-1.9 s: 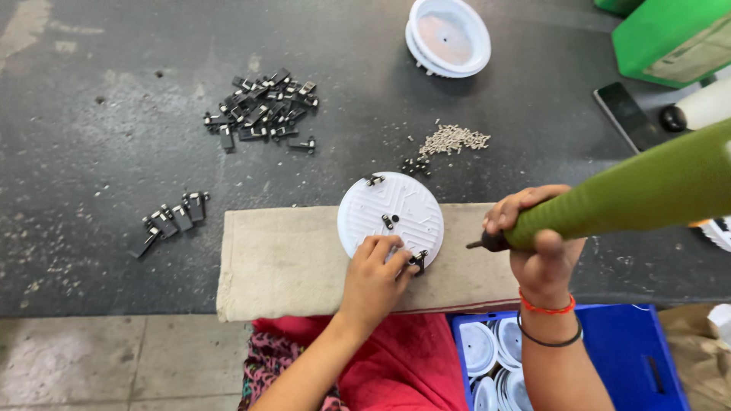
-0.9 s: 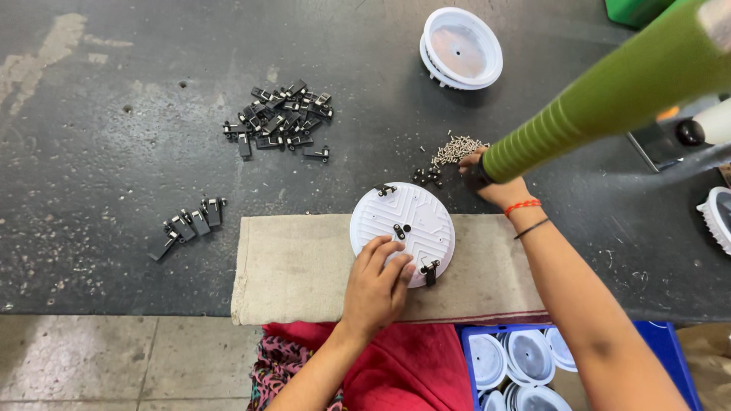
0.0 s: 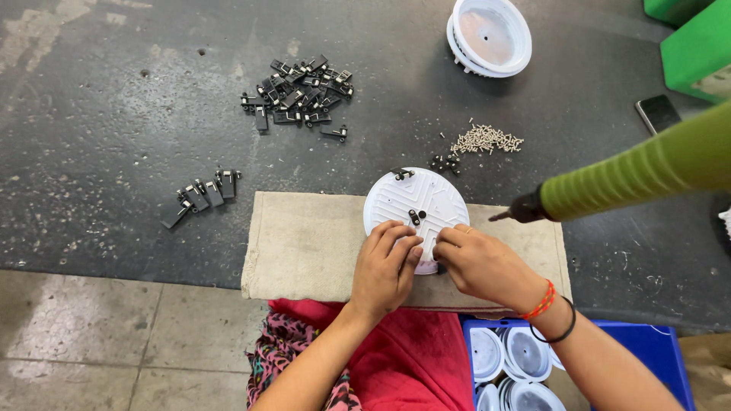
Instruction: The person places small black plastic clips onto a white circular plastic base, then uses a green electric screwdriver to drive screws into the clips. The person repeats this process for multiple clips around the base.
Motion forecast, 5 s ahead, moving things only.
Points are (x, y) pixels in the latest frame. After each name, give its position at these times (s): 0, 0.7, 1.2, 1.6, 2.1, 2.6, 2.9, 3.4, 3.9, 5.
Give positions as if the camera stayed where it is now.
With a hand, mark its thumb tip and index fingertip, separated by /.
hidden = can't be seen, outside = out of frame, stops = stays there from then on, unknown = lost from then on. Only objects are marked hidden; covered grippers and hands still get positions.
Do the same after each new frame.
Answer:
green electric screwdriver: (640, 171) (664, 182) (601, 231) (593, 233) (569, 249) (622, 222) outside outside outside outside
white circular plastic base: (416, 218) (416, 218) (416, 218) (416, 217) (417, 216) (416, 219) (428, 271) (444, 273) (428, 309) (692, 234)
left hand: (420, 249)/(419, 239) (444, 271)/(418, 220) (445, 267)/(419, 219) (445, 266)/(419, 218) (444, 269)/(417, 218) (445, 285)/(445, 244) (427, 332)/(448, 313) (445, 335)/(472, 318) (354, 260)/(368, 264) (454, 125)/(449, 95)
right hand: (450, 263)/(442, 257) (656, 177)/(691, 157) (508, 229)/(531, 218) (497, 233)/(522, 221) (478, 244)/(504, 226) (519, 233)/(543, 212) (583, 243)/(612, 226) (544, 251)/(550, 226) (527, 308)/(478, 291) (661, 257)/(649, 253)

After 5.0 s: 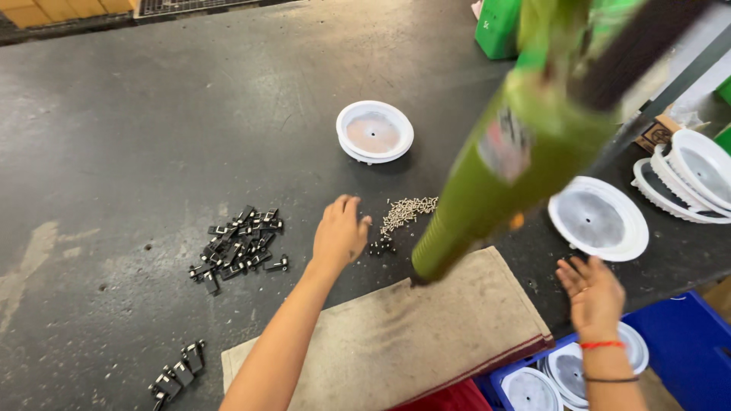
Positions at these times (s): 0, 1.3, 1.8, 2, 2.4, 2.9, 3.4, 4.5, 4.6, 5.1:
green electric screwdriver: (503, 166) (503, 166) (503, 166) (503, 166) (543, 206) (487, 256) (462, 273) (445, 265) (451, 261) (482, 263)
white circular plastic base: (375, 129) (343, 183) (306, 231) (360, 335) (388, 347) (396, 339) (391, 338) (386, 345) stops
small black oval clamp: hidden hidden hidden hidden hidden hidden hidden (346, 272) (351, 288) (366, 309)
left hand: (368, 219)/(355, 197) (334, 206)/(334, 207) (324, 192)/(325, 186) (410, 289)/(391, 283) (444, 332)/(436, 304) (433, 393)/(382, 322) (423, 386)/(381, 327) (366, 267)/(364, 260) (372, 282)/(369, 275) (393, 336)/(397, 321)
right hand: (596, 250)/(587, 249) (553, 258)/(553, 261) (546, 252)/(545, 250) (561, 262)/(527, 206) (469, 238)/(477, 205) (437, 275)/(445, 261) (419, 285)/(428, 273) (403, 286)/(412, 271) (406, 284)/(416, 268) (433, 277)/(445, 263)

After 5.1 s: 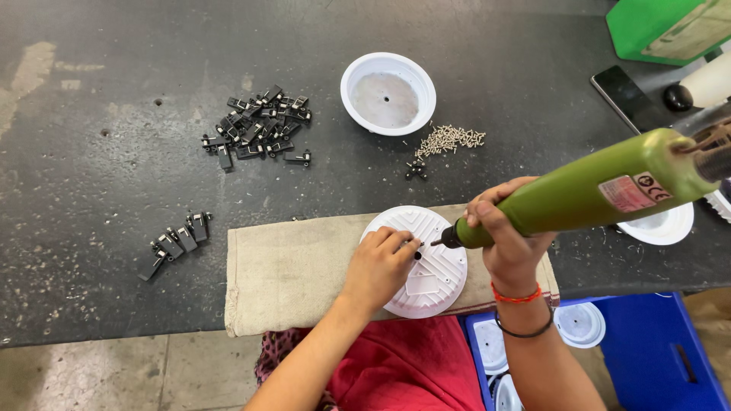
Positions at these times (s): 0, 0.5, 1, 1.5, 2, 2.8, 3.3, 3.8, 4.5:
green electric screwdriver: (571, 194) (562, 197) (547, 197) (541, 194) (550, 193) (557, 168) (592, 242) (575, 216) (527, 254)
white circular plastic base: (413, 260) (412, 262) (411, 261) (412, 263) (409, 264) (406, 264) (394, 250) (398, 259) (393, 251)
small black oval clamp: (398, 219) (414, 247) (412, 247) (414, 250) (408, 233) stops
left hand: (408, 257)/(416, 243) (408, 256)/(417, 247) (409, 257)/(414, 250) (409, 255)/(416, 247) (386, 244)/(388, 219) (383, 227)/(395, 210) (444, 281)/(411, 233) (440, 282)/(411, 234) (417, 287)/(411, 235)
right hand: (483, 204)/(503, 192) (471, 204)/(489, 193) (461, 206)/(479, 193) (456, 207)/(473, 196) (458, 208)/(480, 192) (470, 196)/(491, 178) (492, 248)/(516, 232) (483, 242)/(505, 225) (444, 267)/(465, 247)

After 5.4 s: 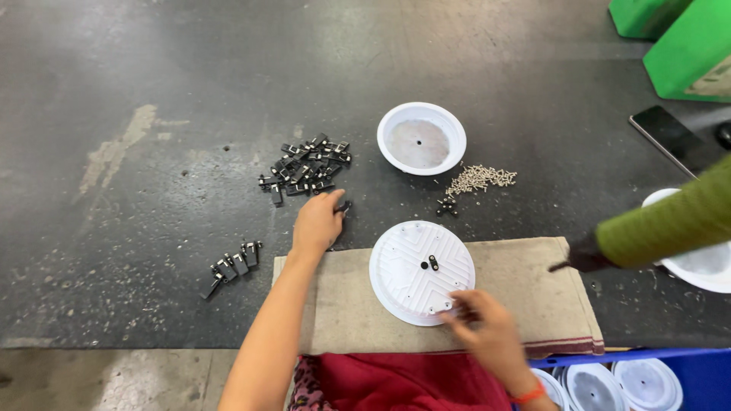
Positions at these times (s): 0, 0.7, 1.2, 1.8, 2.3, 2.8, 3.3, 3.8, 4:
black plastic spring clip: (343, 208) (431, 317) (425, 318) (423, 316) (434, 348) (426, 303) stops
left hand: (345, 211)/(345, 188) (421, 322)/(421, 309) (415, 327)/(413, 317) (413, 316)/(417, 323) (425, 351)/(426, 353) (422, 293)/(410, 288) (419, 295)/(411, 282) (417, 287)/(426, 285) (412, 293)/(415, 284)
right hand: (448, 316)/(453, 298) (443, 325)/(440, 311) (440, 327)/(438, 316) (437, 323)/(431, 312) (441, 357)/(435, 361) (417, 313)/(426, 311) (414, 313)/(434, 317) (416, 318)/(413, 294) (419, 325)/(416, 298)

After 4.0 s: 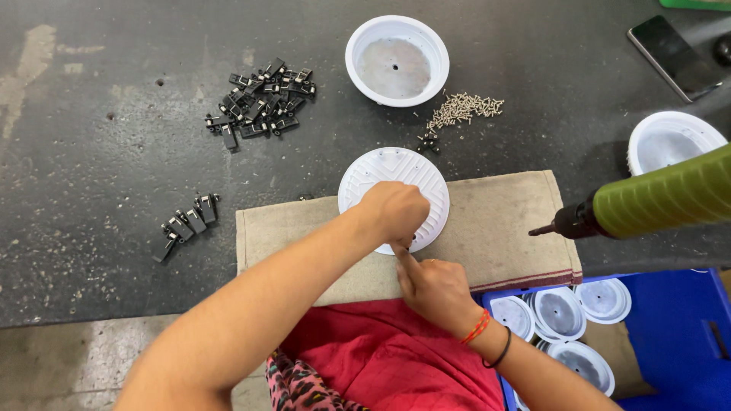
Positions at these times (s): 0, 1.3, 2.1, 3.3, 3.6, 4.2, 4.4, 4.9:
green electric screwdriver: (657, 200) (657, 200) (657, 200) (593, 200) (583, 204) (559, 202) (560, 193) (637, 160)
white circular plastic base: (394, 200) (394, 200) (394, 200) (394, 192) (395, 190) (390, 186) (390, 186) (395, 217)
black plastic spring clip: (403, 245) (422, 243) (422, 242) (429, 227) (430, 228) (430, 240) (430, 243) (430, 253)
left hand: (392, 239)/(395, 230) (421, 240)/(409, 243) (420, 242)/(411, 241) (427, 231)/(420, 231) (427, 230)/(419, 231) (425, 226)/(421, 232) (426, 228)/(421, 232) (431, 259)/(421, 256)
right hand: (401, 271)/(397, 245) (475, 130)/(479, 129) (434, 242)/(433, 235) (517, 192)/(542, 182) (501, 194)/(522, 187) (475, 203)/(498, 188) (468, 200)/(491, 182) (543, 189)/(549, 166)

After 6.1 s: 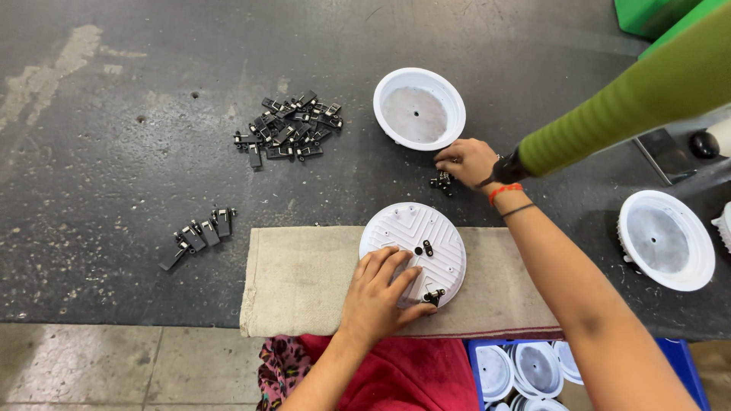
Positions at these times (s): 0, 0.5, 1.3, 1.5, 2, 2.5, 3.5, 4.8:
green electric screwdriver: (628, 103) (628, 103) (628, 103) (628, 103) (628, 103) (628, 103) (667, 208) (568, 293)
left hand: (430, 308)/(416, 269) (431, 308)/(417, 269) (432, 308)/(416, 269) (431, 308)/(417, 269) (428, 307)/(416, 268) (425, 306)/(416, 268) (443, 301)/(422, 256) (444, 296)/(419, 254)
right hand: (433, 162)/(432, 158) (421, 177)/(414, 169) (368, 189)/(362, 180) (370, 187)/(366, 185) (437, 295)/(434, 288) (432, 305)/(429, 296) (648, 209)/(661, 171) (485, 268)/(511, 260)

